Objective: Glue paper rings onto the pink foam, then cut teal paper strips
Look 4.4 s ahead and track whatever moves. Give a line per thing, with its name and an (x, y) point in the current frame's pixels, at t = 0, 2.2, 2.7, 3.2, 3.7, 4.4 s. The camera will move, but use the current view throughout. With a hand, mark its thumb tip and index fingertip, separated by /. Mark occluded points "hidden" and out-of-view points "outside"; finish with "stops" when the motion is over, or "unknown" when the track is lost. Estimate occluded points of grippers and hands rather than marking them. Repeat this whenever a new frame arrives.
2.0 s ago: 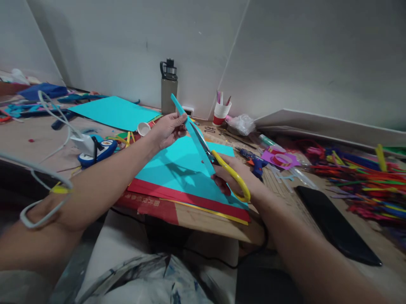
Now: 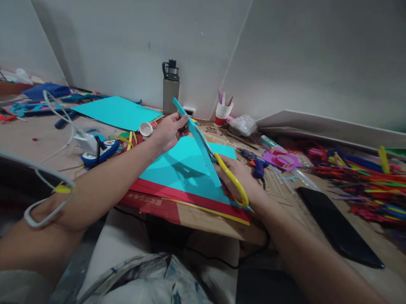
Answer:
long teal paper strip: (199, 140) (207, 151) (206, 151) (204, 155) (205, 156) (208, 162)
left hand: (191, 112)/(188, 118) (197, 120)/(194, 125) (195, 115)/(190, 123) (192, 113)/(187, 120) (191, 114)/(188, 121) (193, 118)/(190, 123)

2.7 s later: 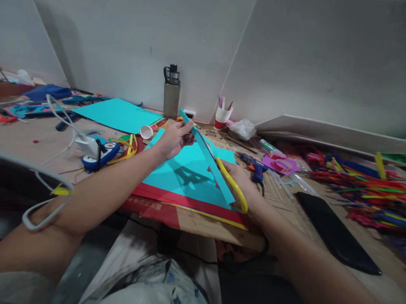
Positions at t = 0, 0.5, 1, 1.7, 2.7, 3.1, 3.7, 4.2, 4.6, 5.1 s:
long teal paper strip: (207, 155) (205, 159) (205, 161) (208, 166) (210, 169) (213, 172) (210, 173) (213, 178) stops

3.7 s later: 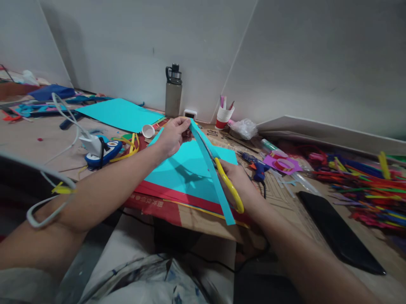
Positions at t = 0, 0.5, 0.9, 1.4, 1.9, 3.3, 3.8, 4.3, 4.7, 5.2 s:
scissors with yellow and red handles: (220, 169) (220, 169) (220, 168) (220, 168) (221, 167) (219, 165) (221, 164) (226, 160) (225, 156) (223, 157)
long teal paper strip: (212, 171) (215, 176) (212, 176) (213, 177) (219, 181) (218, 188) (220, 182) (213, 170) (212, 163) (205, 158)
left hand: (193, 118)/(190, 125) (194, 120)/(191, 126) (195, 122)/(191, 127) (196, 122)/(192, 128) (197, 122)/(194, 129) (199, 129)/(195, 135) (193, 134)/(190, 138) (189, 126)/(185, 131) (199, 131)/(194, 136) (205, 140)/(198, 144)
right hand: (211, 172)/(207, 170) (211, 169)/(207, 170) (211, 168)/(210, 174) (212, 169)/(210, 173) (213, 171)/(210, 172) (210, 167)/(207, 168) (210, 162)/(213, 172) (214, 157)/(215, 161) (212, 163)/(213, 154) (212, 158)/(213, 153)

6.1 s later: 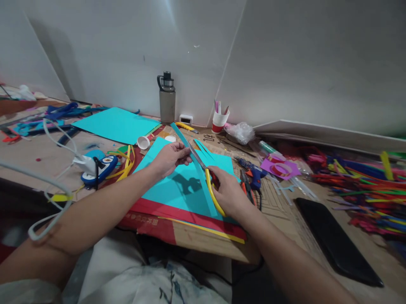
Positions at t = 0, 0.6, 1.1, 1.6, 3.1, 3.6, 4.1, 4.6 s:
scissors with yellow and red handles: (208, 177) (207, 177) (208, 177) (225, 163) (202, 182) (211, 195) (197, 184) (186, 191)
long teal paper strip: (198, 169) (198, 171) (200, 173) (186, 199) (181, 190) (186, 207) (153, 147) (118, 122)
left hand: (193, 148)/(188, 150) (195, 149)/(189, 152) (196, 151)/(187, 155) (204, 181)/(194, 176) (200, 162)/(196, 166) (211, 188)/(209, 190) (160, 117)/(159, 126) (113, 97)/(117, 101)
right hand: (208, 182)/(203, 171) (207, 181)/(204, 171) (207, 180)/(204, 174) (211, 166)/(216, 156) (210, 185)/(209, 175) (211, 186)/(211, 183) (202, 186)/(202, 171) (149, 217)/(155, 190)

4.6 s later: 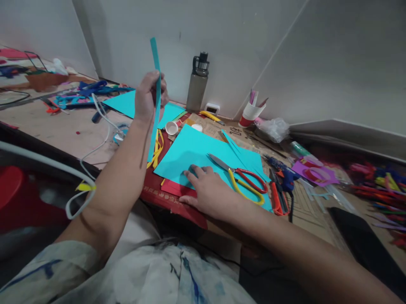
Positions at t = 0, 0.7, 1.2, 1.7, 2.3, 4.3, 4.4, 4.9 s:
long teal paper strip: (158, 100) (156, 98) (147, 93) (142, 90) (150, 97) (162, 146) (160, 142) (188, 130)
stack of teal, red and green sheets: (209, 167) (210, 157) (212, 157) (211, 166) (219, 159) (227, 162) (225, 167) (217, 174)
small purple paper piece: hidden hidden hidden hidden hidden hidden (170, 127) (211, 121)
left hand: (157, 71)/(162, 75) (154, 69)/(156, 75) (138, 63)/(142, 68) (135, 62)/(140, 66) (144, 64)/(150, 72) (177, 131)/(171, 127) (173, 126)/(168, 124) (213, 124)/(205, 125)
right hand: (180, 198)/(184, 173) (213, 166)/(207, 167) (207, 174)/(198, 162) (189, 190)/(183, 171) (219, 157)/(215, 162) (219, 157)/(212, 156) (211, 163)/(203, 160) (206, 157)/(201, 156)

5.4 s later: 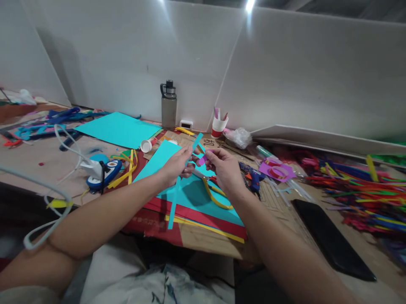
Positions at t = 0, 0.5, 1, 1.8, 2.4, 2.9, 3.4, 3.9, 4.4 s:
long teal paper strip: (181, 176) (183, 188) (181, 186) (186, 189) (183, 188) (185, 184) (184, 186) (179, 187) (179, 188)
small purple paper piece: (202, 160) (203, 154) (211, 151) (206, 155) (206, 157) (210, 153) stops
left hand: (198, 148)/(199, 155) (203, 156)/(203, 160) (199, 153)/(197, 157) (205, 158)/(210, 160) (207, 161)/(210, 165) (203, 158)/(207, 165) (206, 164)/(207, 166) (207, 161)/(207, 170) (206, 160)/(206, 165)

